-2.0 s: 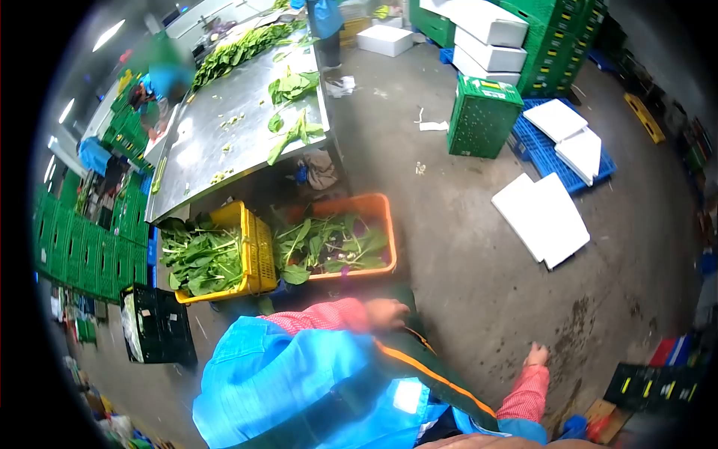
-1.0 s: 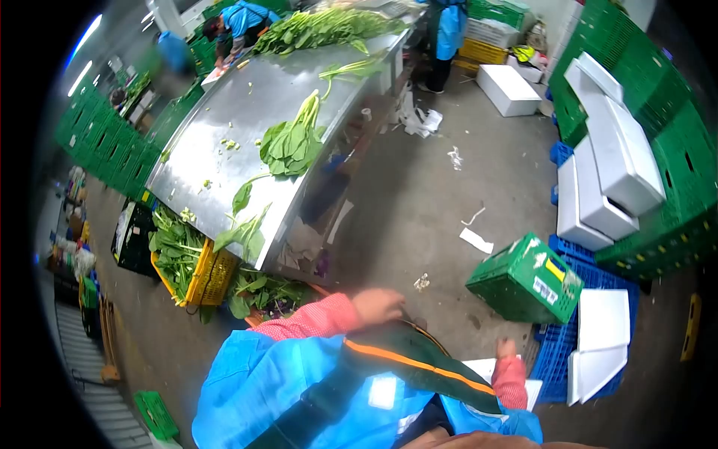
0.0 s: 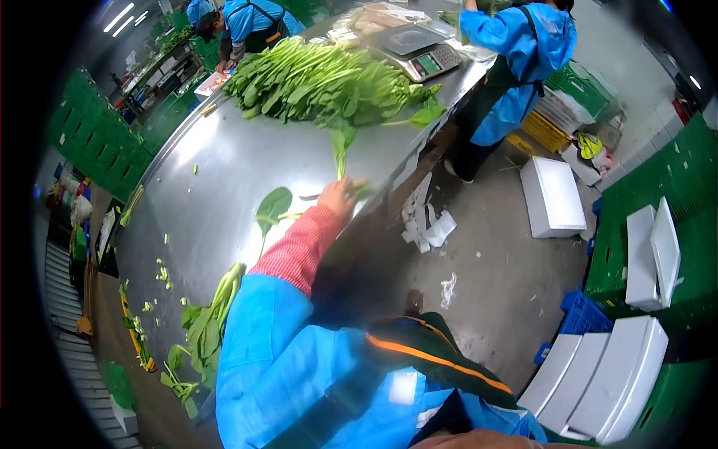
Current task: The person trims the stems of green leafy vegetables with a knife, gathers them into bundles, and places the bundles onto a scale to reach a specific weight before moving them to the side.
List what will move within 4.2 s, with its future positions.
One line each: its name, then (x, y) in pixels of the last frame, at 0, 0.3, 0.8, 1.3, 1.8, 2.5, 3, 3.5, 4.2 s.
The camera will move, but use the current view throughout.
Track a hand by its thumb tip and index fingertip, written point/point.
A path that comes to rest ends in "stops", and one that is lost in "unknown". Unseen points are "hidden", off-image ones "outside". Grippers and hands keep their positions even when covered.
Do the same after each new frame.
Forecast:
bundle of leafy greens: hidden (428, 92) (428, 92) (427, 87) (413, 115) (367, 102) (382, 114) (382, 114) (375, 125)
loose long stalks with oval leaves: (342, 193) (295, 218) (305, 187) stops
left hand: (351, 199)/(346, 176) (337, 210)/(334, 204) (360, 143)/(353, 130) (437, 92)/(434, 95) (411, 97)/(405, 103) (386, 99)/(392, 99) (395, 107)/(395, 110) (394, 109)/(393, 110) (384, 122)/(384, 124)
right hand: (469, 362)/(473, 365) (489, 220)/(494, 221) (446, 100)/(446, 93) (443, 78)/(441, 76) (382, 72)/(378, 60) (404, 93)/(401, 82) (405, 73)/(402, 73) (404, 78)/(397, 74) (408, 95)/(397, 87)

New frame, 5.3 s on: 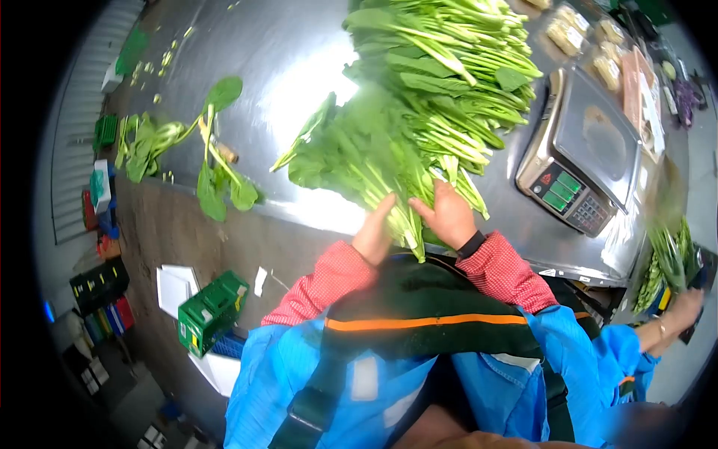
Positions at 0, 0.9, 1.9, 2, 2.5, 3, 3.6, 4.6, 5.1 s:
bundle of leafy greens: (365, 168) (636, 122) (619, 134) (619, 134) (619, 134) (624, 131) (616, 127) (616, 127) hidden
bundle of leafy greens: hidden hidden (454, 185) (455, 195) (351, 185) (393, 155) (332, 162) (328, 168) (328, 174)
left hand: (389, 195)/(398, 191) (642, 157)/(631, 136) (468, 218)/(476, 218) (464, 219)/(473, 218) (369, 234)/(374, 215) (412, 197)/(411, 185) (346, 195)/(350, 187) (364, 209)/(363, 202) (367, 216)/(365, 204)
right hand: (412, 200)/(434, 191) (634, 155)/(631, 158) (484, 232)/(491, 225) (477, 252)/(487, 240) (497, 164)/(504, 142) (593, 158)/(610, 161) (442, 178)/(455, 173) (431, 180)/(442, 169) (451, 197)/(449, 184)

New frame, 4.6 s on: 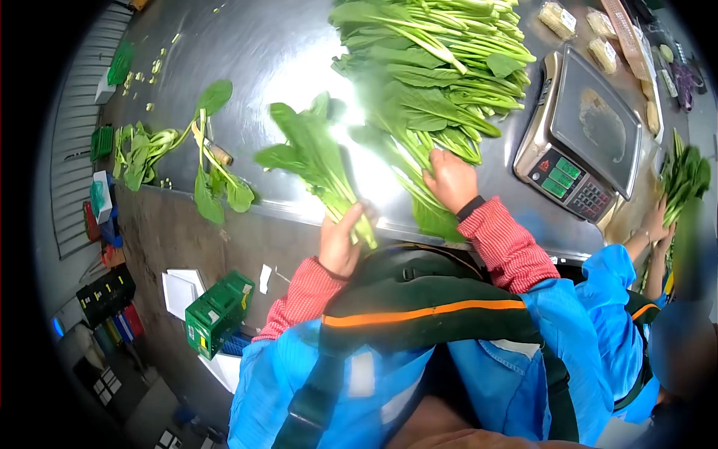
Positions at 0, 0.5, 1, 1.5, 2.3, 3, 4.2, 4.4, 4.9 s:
bundle of leafy greens: (320, 166) (320, 173) (318, 181) (311, 185) (190, 222) (306, 157) (343, 158) (341, 156) (508, 71)
single round green leaf: (438, 221) (438, 221) (438, 221) (438, 221) (380, 183) (181, 69) stops
left hand: (358, 205)/(357, 197) (361, 212)/(359, 199) (359, 214)/(360, 209) (353, 226)/(351, 213) (234, 240)/(234, 219) (342, 195)/(342, 181) (370, 197)/(368, 181) (365, 188)/(365, 180) (523, 167)/(520, 137)
right hand: (426, 171)/(436, 160) (446, 189)/(444, 175) (411, 197)/(425, 187) (399, 199)/(414, 187) (344, 159)/(347, 154) (360, 189)/(344, 178) (389, 197)/(401, 189) (389, 172)/(399, 177) (531, 149)/(539, 132)

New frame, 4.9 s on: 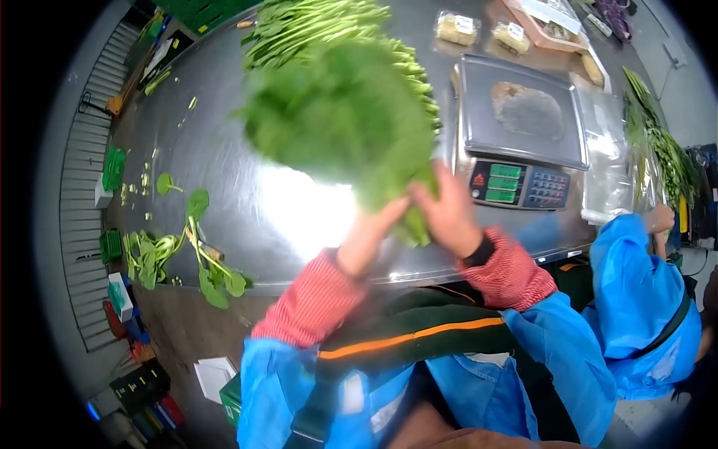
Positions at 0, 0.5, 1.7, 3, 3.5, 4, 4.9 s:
bundle of leafy greens: (359, 129) (539, 92) (535, 91) (551, 107) (551, 107) (550, 100) (540, 90)
small thin leafy sprig: hidden hidden hidden (559, 109) (418, 214) (441, 139) hidden
left hand: (404, 203)/(401, 177) (545, 132)/(525, 108) (427, 227)/(432, 230) (458, 224)/(458, 193) (431, 210)/(442, 202) (468, 152)/(474, 149) (525, 101)/(526, 106)
right hand: (409, 184)/(423, 162) (563, 117)/(576, 118) (541, 108)/(561, 102) (536, 145)/(526, 144) (434, 230)/(442, 208) (553, 136)/(566, 133) (536, 105)/(531, 111)

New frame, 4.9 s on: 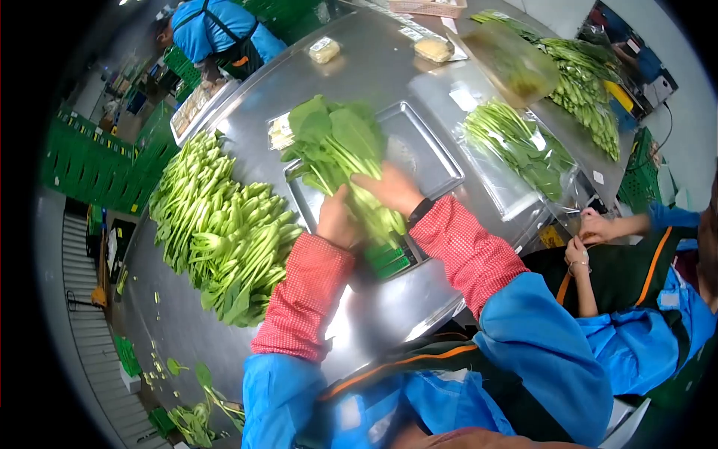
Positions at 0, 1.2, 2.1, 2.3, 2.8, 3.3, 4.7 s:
bundle of leafy greens: (348, 163) (504, 66) (472, 86) (472, 86) (472, 86) (472, 86) hidden
bundle of leafy greens: hidden hidden hidden hidden (251, 298) (287, 366) (278, 360)
small thin leafy sprig: hidden hidden (271, 368) (297, 343) hidden hidden hidden
left hand: (343, 185)/(354, 181) (500, 74)/(490, 77) (291, 350)/(293, 349) (271, 335)/(276, 323) (246, 304)/(254, 290) (308, 369)/(303, 359) (285, 370)/(290, 358)
right hand: (356, 178)/(367, 176) (526, 70)/(534, 73) (276, 280)/(272, 258) (252, 254)/(259, 226) (262, 300)/(264, 281) (293, 343)/(291, 325) (296, 371)/(303, 354)

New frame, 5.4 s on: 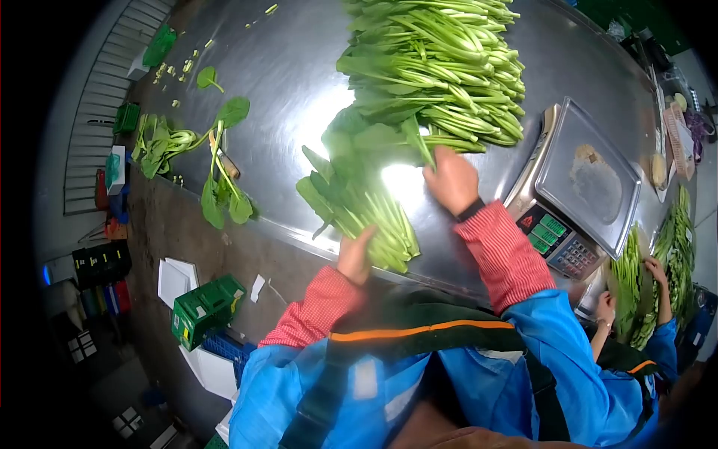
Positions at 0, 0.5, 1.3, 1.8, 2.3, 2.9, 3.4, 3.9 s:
bundle of leafy greens: (361, 213) (354, 218) (610, 169) (605, 178) stops
small thin leafy sprig: hidden hidden hidden (379, 201) (390, 203) (303, 190) (287, 199) (287, 199)
left hand: (374, 226)/(372, 212) (368, 239)/(368, 222) (581, 199)/(563, 149) (423, 201)/(418, 188) (419, 200)/(418, 197) (277, 135)/(293, 135) (401, 184)/(418, 186) (471, 221)/(481, 237)
right hand: (430, 166)/(439, 161) (375, 243)/(391, 227) (615, 211)/(628, 207) (468, 164)/(471, 158) (570, 219)/(588, 214) (449, 169)/(475, 154) (420, 224)/(424, 212) (589, 211)/(604, 211)

